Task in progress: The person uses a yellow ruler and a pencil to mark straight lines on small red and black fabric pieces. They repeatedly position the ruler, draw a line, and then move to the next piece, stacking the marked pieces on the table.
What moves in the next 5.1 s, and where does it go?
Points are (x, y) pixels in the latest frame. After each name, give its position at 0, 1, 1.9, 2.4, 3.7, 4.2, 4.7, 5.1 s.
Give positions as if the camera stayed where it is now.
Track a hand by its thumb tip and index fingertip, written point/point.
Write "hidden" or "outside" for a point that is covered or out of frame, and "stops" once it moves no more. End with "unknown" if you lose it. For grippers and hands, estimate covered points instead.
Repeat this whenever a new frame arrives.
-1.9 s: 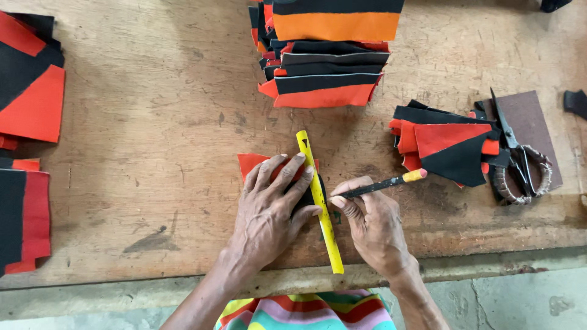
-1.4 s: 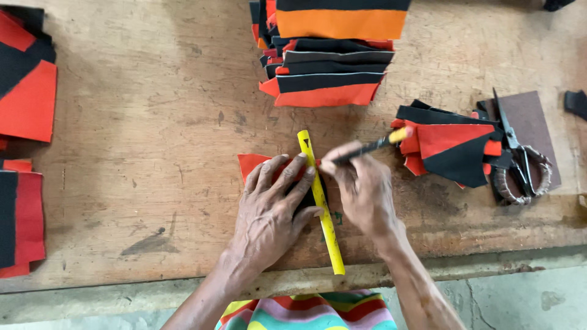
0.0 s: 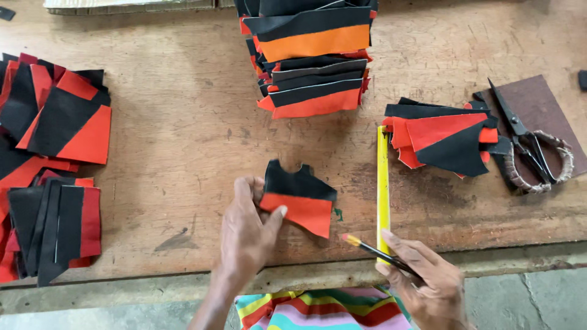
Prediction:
yellow ruler: (383, 197) (331, 221) (328, 218) (328, 219) (327, 219) (326, 218) (337, 209) (349, 190)
black pencil with eraser: (385, 258) (357, 263) (458, 212) (381, 173) (388, 210) (372, 163) (343, 223) (353, 213)
notched red and black fabric piece: (299, 197) (301, 198) (305, 200) (306, 199) (307, 199) (308, 199) (304, 202) (280, 177)
left hand: (283, 208)/(261, 187) (327, 222)/(322, 183) (325, 222)/(322, 181) (323, 221)/(322, 181) (324, 222)/(322, 182) (323, 222)/(321, 181) (304, 227)/(280, 168) (277, 181)/(263, 158)
right hand: (382, 265)/(388, 232) (347, 284)/(345, 271) (420, 233)/(405, 222) (342, 178)/(343, 171) (347, 221)/(349, 213) (340, 177)/(342, 178) (348, 239)/(362, 227) (348, 239)/(366, 215)

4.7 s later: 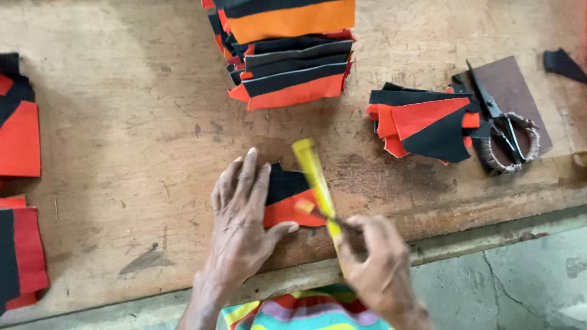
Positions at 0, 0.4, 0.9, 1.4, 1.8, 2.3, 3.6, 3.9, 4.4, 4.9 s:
yellow ruler: (325, 206) (337, 186) (314, 214) (367, 185) (371, 169) (370, 179) (369, 169) (321, 189) (310, 192) (307, 189)
black pencil with eraser: (332, 220) (342, 209) (335, 242) (367, 208) (392, 189) (397, 205) (400, 191) (354, 217) (319, 246) (316, 251)
notched red and black fabric piece: (286, 197) (260, 174) (424, 121) (428, 117) stops
long red and black fabric piece: (294, 86) (294, 86) (294, 86) (294, 86) (304, 96) (302, 162) (301, 188) stops
left hand: (292, 228)/(264, 166) (264, 183)/(245, 157) (434, 126)/(427, 74) (292, 109)/(295, 73) (296, 103)/(289, 99) (295, 153)/(285, 156) (299, 188)/(300, 136) (298, 188)/(268, 131) (296, 189)/(289, 152) (295, 189)/(289, 151)
right hand: (338, 237)/(352, 224) (338, 237)/(356, 211) (356, 239)/(360, 234) (379, 223)/(393, 209) (396, 203)/(402, 196) (395, 197)/(399, 196) (398, 209)/(396, 192) (350, 234)/(344, 217) (323, 264)/(337, 224) (323, 262)/(336, 225)

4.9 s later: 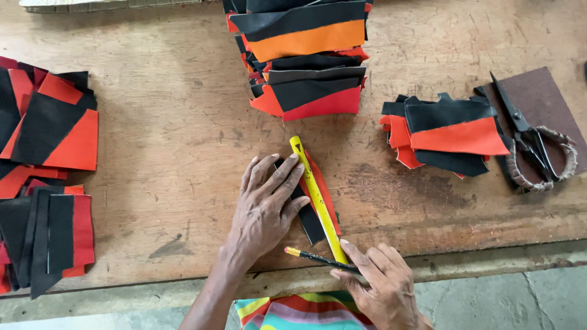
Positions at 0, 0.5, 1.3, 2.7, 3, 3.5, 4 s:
left hand: (306, 200)/(301, 164) (307, 201)/(302, 164) (306, 199)/(303, 167) (297, 193)/(304, 167) (298, 197)/(306, 169) (284, 197)/(304, 168) (330, 215)/(305, 170)
right hand: (333, 273)/(347, 237) (338, 270)/(348, 237) (340, 272)/(349, 236) (353, 277)/(350, 242) (347, 277)/(350, 244) (343, 283)/(350, 244) (343, 282)/(349, 246)

